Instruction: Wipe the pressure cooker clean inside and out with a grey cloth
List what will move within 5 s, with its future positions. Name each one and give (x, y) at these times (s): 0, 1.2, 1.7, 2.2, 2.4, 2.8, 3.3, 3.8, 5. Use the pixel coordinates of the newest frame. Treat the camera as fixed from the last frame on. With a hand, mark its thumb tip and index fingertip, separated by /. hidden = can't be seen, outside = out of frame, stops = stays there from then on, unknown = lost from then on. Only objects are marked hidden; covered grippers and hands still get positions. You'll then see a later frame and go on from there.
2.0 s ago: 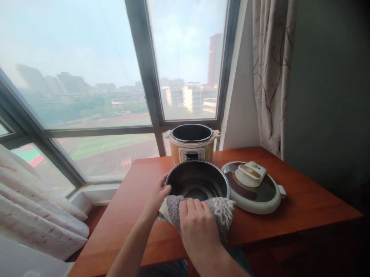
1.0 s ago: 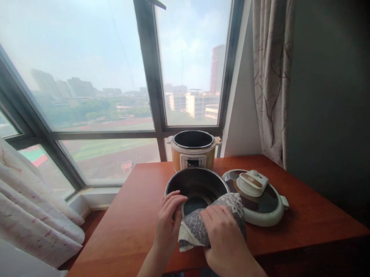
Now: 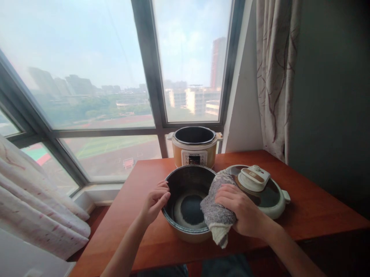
grey cloth: (220, 205) (220, 216) (222, 201) (220, 219) (218, 218) (219, 197) (223, 209) (217, 227) (220, 224)
left hand: (172, 194)/(163, 210) (179, 200)/(173, 217) (172, 198)/(172, 211) (186, 217)/(187, 235) (180, 209)/(174, 226) (167, 201)/(159, 215) (186, 228)/(190, 237) (175, 208)/(170, 225) (184, 228)/(186, 244)
right hand: (227, 219)/(216, 214) (224, 230)/(214, 224) (224, 213)/(218, 207) (213, 240)/(208, 233) (219, 236)/(211, 229) (227, 206)/(217, 201) (221, 225)/(213, 218) (219, 249)/(204, 235) (215, 247)/(207, 237)

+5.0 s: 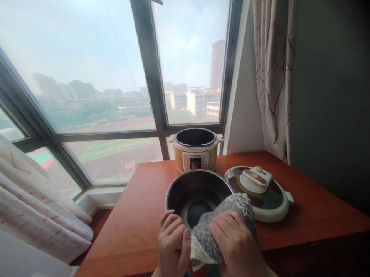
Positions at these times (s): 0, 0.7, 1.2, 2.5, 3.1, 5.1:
grey cloth: (223, 227) (227, 210) (228, 222) (226, 212) (224, 223) (225, 195)
left hand: (186, 231)/(188, 248) (172, 214)/(171, 229) (194, 242)/(202, 247) (183, 231)/(189, 239) (181, 219)/(179, 236) (235, 209)/(220, 187)
right hand: (218, 250)/(210, 240) (232, 223)/(225, 215) (220, 239)/(216, 233) (226, 228)/(219, 222) (228, 249)/(217, 238) (238, 207)/(235, 218)

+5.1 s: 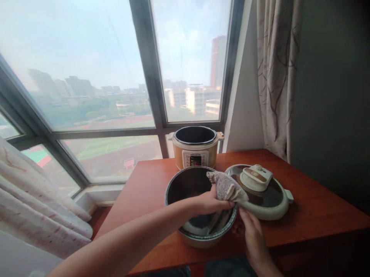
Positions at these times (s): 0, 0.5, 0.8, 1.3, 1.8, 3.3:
grey cloth: (225, 194) (223, 200) (213, 188) (224, 196) (215, 195) (219, 210)
black-lined inner pot: (201, 205) (199, 207) (196, 205) (200, 199) (197, 199) (200, 204)
left hand: (235, 208)/(220, 185) (228, 208)/(227, 206) (219, 185)/(214, 184) (221, 215)/(226, 208) (216, 212)/(220, 207) (207, 229)/(215, 225)
right hand: (238, 206)/(235, 216) (230, 204)/(227, 209) (221, 213)/(224, 225) (225, 206)/(223, 208) (226, 192)/(226, 198) (229, 188)/(228, 175)

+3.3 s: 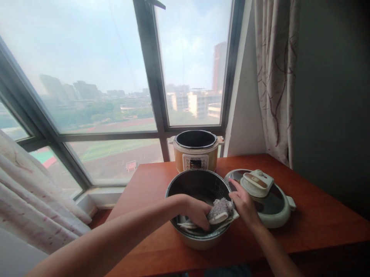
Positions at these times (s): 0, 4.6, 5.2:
grey cloth: (217, 215) (211, 195) (204, 217)
black-lined inner pot: (199, 208) (193, 204) (194, 206)
left hand: (205, 234)/(214, 230) (215, 210)/(219, 202) (184, 226)/(192, 230)
right hand: (229, 192)/(228, 180) (222, 208)/(224, 194) (223, 187)/(223, 177)

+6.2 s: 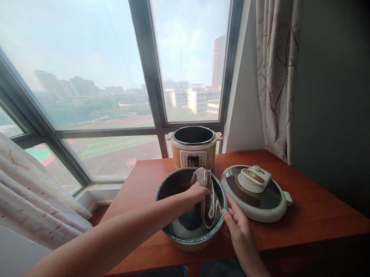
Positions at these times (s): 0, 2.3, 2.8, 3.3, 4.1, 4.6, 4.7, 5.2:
grey cloth: (206, 191) (213, 199) (200, 221) (203, 206) (217, 194) (202, 226) (205, 228) (210, 211)
black-lined inner pot: (191, 208) (191, 199) (187, 208) (185, 210) (189, 204) (193, 210) (193, 216) (190, 216)
left hand: (212, 195)/(212, 188) (203, 222)/(220, 202) (183, 230)/(201, 234) (201, 216)/(210, 207) (214, 218)/(221, 200) (187, 232)/(202, 237) (190, 235)/(204, 239) (209, 222)/(216, 210)
right hand: (223, 207)/(223, 194) (220, 199)/(223, 185) (213, 182)/(213, 171) (221, 196)/(218, 188) (221, 201)/(220, 187) (218, 183)/(219, 172) (214, 180)/(214, 171) (225, 196)/(221, 188)

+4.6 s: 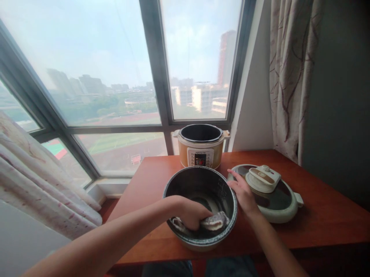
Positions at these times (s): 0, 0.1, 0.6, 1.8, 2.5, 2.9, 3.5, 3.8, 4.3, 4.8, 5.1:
grey cloth: (210, 222) (212, 224) (217, 209) (214, 219) (213, 202) (219, 192) (213, 206) (214, 202) (218, 189) (222, 196) (200, 221)
black-lined inner pot: (200, 207) (200, 212) (198, 212) (199, 209) (199, 209) (197, 203) (198, 198) (197, 199) (197, 200) (199, 196) (199, 205)
left hand: (195, 227)/(210, 233) (198, 231)/(212, 236) (217, 220)/(224, 208) (199, 232)/(214, 234) (213, 203)/(216, 187) (225, 210)/(227, 184) (195, 219)/(215, 217) (201, 218)/(220, 208) (223, 196)/(222, 179) (216, 213)/(228, 197) (182, 219)/(191, 228)
right hand: (226, 181)/(226, 170) (222, 178)/(221, 169) (233, 194)/(229, 186) (219, 174)/(216, 167) (235, 208)/(235, 194) (231, 202)/(230, 188) (226, 175)/(223, 168) (227, 178)/(225, 173) (231, 199)/(230, 187) (233, 190)/(231, 180) (231, 187)/(232, 177)

